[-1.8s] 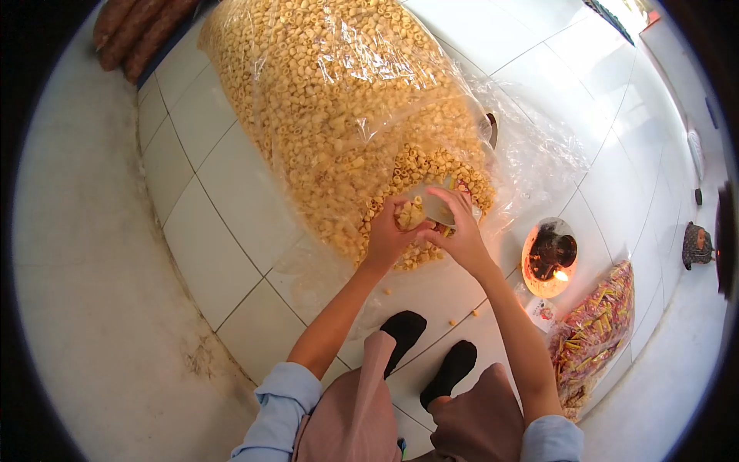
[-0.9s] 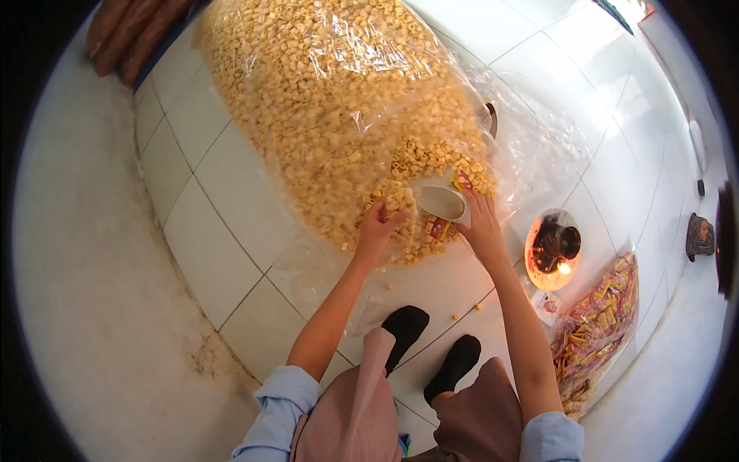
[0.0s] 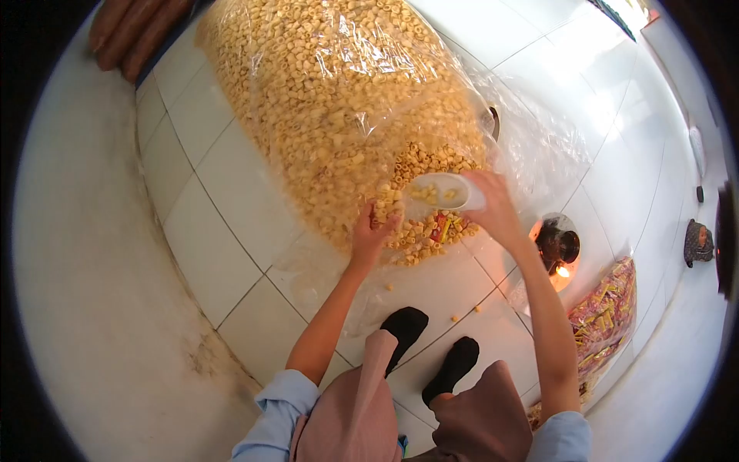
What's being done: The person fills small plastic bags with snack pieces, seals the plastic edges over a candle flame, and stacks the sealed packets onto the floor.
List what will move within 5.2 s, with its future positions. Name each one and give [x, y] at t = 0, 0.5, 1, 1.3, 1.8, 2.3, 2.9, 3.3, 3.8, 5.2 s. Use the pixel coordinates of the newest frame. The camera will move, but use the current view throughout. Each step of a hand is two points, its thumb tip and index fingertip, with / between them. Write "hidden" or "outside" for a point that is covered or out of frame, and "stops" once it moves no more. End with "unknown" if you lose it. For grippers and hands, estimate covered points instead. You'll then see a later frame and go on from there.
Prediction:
small clear snack packet with red-yellow label: [387, 208] [411, 197] [417, 202] [456, 212] [578, 386] [491, 336] [436, 260] [466, 269] [452, 262] [483, 257]
white plastic scoop: [446, 192] [471, 172] [455, 203] [462, 221] stops
left hand: [395, 214]/[384, 201] [420, 211]/[409, 191] [424, 211]/[416, 190] [467, 223]/[464, 194] [653, 324]/[642, 301] [522, 263]/[519, 231] [435, 205]/[436, 203] [472, 219]/[477, 175] [456, 178]/[432, 154] [487, 193]/[491, 176]
right hand: [464, 215]/[463, 176] [504, 193]/[493, 147] [457, 208]/[468, 178] [479, 205]/[479, 189] [684, 348]/[679, 303] [553, 317]/[548, 279] [455, 220]/[451, 216] [516, 214]/[504, 192] [474, 229]/[469, 212] [533, 198]/[523, 183]

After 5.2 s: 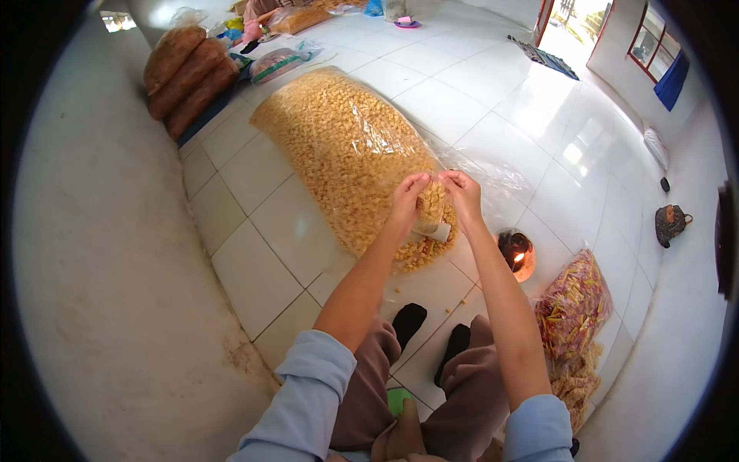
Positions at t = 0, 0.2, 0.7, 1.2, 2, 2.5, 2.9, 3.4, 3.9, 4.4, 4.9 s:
small clear snack packet with red-yellow label: [433, 202] [437, 205] [446, 207] [467, 205] [475, 196] [481, 198] [478, 196] [482, 196] stops
left hand: [426, 176]/[429, 174] [435, 177]/[435, 177] [446, 175]/[449, 177] [467, 172]/[468, 173] [476, 180]/[474, 185] [478, 169]/[477, 167] [472, 167]/[473, 165] [475, 166]/[476, 161] [477, 163]/[468, 154] [475, 169]/[475, 163] [473, 175]/[476, 165]
right hand: [442, 174]/[440, 174] [446, 175]/[446, 175] [460, 183]/[461, 181] [486, 179]/[486, 178] [470, 198]/[483, 183] [502, 180]/[497, 181] [503, 177]/[499, 176] [508, 176]/[505, 173] [516, 175]/[520, 170] [515, 179]/[512, 174] [510, 186]/[509, 176]

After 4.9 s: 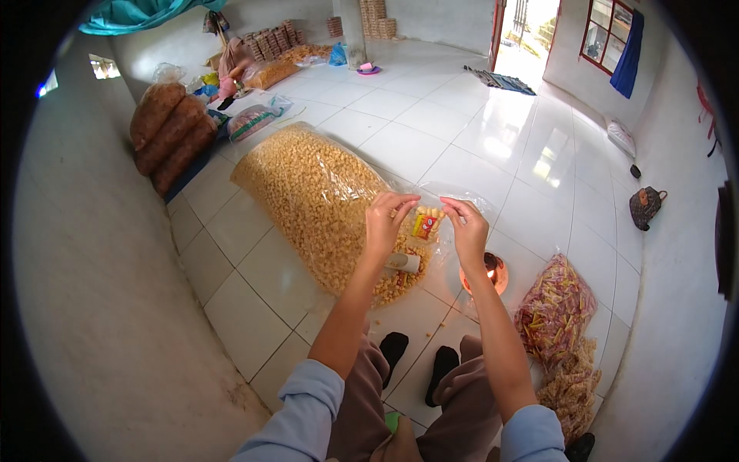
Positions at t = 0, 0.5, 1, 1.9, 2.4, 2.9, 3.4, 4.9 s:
small clear snack packet with red-yellow label: [427, 223] [430, 233] [438, 248] [503, 307] [481, 309] [484, 304] [486, 301] [490, 296]
left hand: [413, 205]/[414, 197] [416, 211]/[414, 205] [431, 225]/[428, 223] [503, 282]/[502, 284] [477, 291]/[476, 294] [474, 287]/[474, 290] [472, 284]/[473, 288] [478, 280]/[479, 284]
right hand: [447, 208]/[445, 200] [447, 215]/[448, 213] [448, 221]/[450, 217] [518, 286]/[513, 285] [488, 293]/[486, 295] [489, 287]/[487, 288] [490, 284]/[488, 286] [497, 279]/[495, 280]

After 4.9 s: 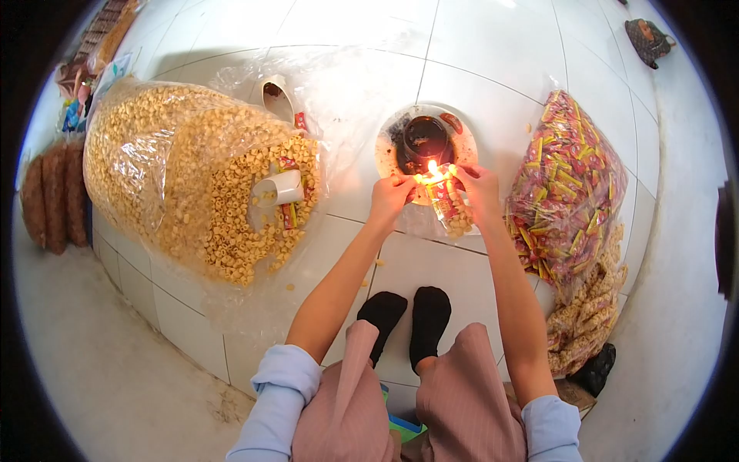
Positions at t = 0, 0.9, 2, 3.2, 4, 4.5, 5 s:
small clear snack packet with red-yellow label: [448, 204] [417, 233] [446, 237] [444, 213] [438, 210] [429, 209] [472, 408]
left hand: [415, 179]/[420, 184] [395, 232]/[395, 226] [436, 204]/[438, 204] [427, 184]/[430, 186] [420, 176]/[424, 180] [409, 178]/[412, 182] [462, 376]/[468, 332]
right hand: [454, 168]/[451, 168] [454, 215]/[459, 204] [466, 208]/[463, 206] [468, 185]/[467, 185] [463, 178]/[462, 179] [451, 178]/[451, 178] [521, 394]/[531, 390]

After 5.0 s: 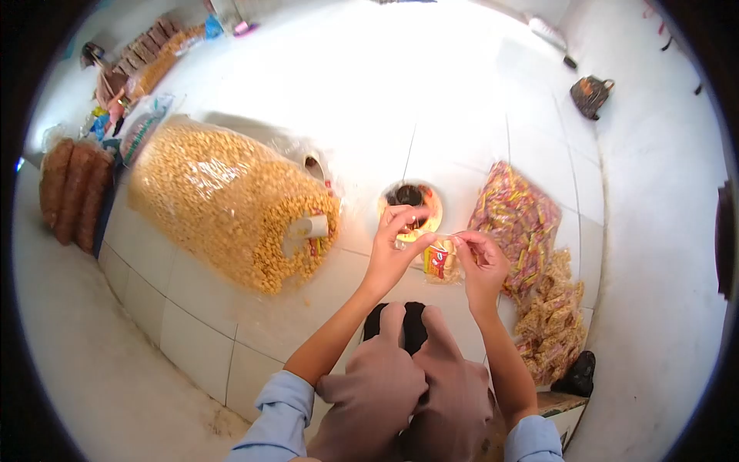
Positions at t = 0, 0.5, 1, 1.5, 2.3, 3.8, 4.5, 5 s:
small clear snack packet with red-yellow label: [440, 260] [490, 322] [476, 283] [577, 288] [565, 326] hidden hidden hidden
small empty clear plastic bag: hidden hidden hidden hidden hidden [410, 253] [404, 252] [412, 227]
left hand: [430, 239]/[426, 211] [481, 279]/[422, 183] [489, 261]/[484, 250] [593, 276]/[588, 272] [561, 331]/[567, 326] [393, 254]/[394, 252] [376, 243]/[374, 238] [377, 220]/[374, 203]
right hand: [457, 241]/[459, 236] [541, 282]/[543, 273] [530, 254]/[520, 249] [574, 288]/[577, 272] [560, 331]/[562, 333] [425, 253]/[428, 253] [419, 254]/[427, 249] [436, 205]/[434, 206]

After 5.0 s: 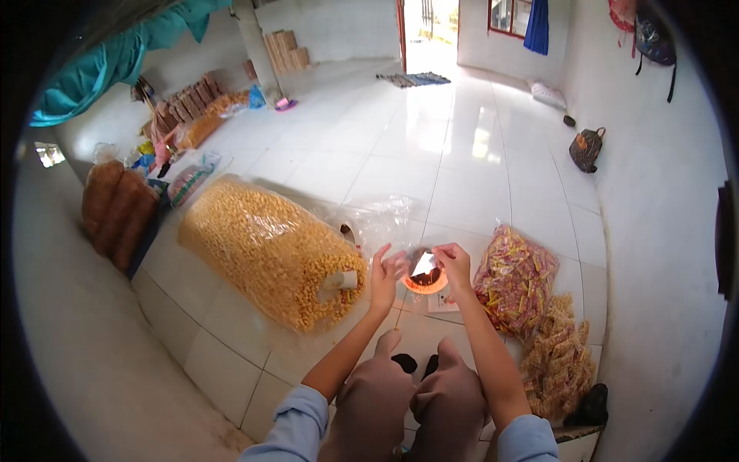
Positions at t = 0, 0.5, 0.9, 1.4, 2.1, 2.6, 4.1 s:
small empty clear plastic bag: [418, 263] [413, 270] [404, 275] [392, 279] [391, 284] [394, 284] [337, 289]
left hand: [393, 255]/[392, 246] [406, 262]/[403, 267] [403, 262]/[397, 258] [397, 265]/[386, 262] [395, 285]/[389, 275] [379, 291]/[379, 278] [383, 299]/[388, 265]
right hand: [434, 249]/[434, 250] [428, 260]/[429, 259] [421, 261]/[426, 255] [411, 266]/[418, 262] [418, 276]/[404, 274] [424, 278]/[416, 270] [393, 285]/[387, 279]

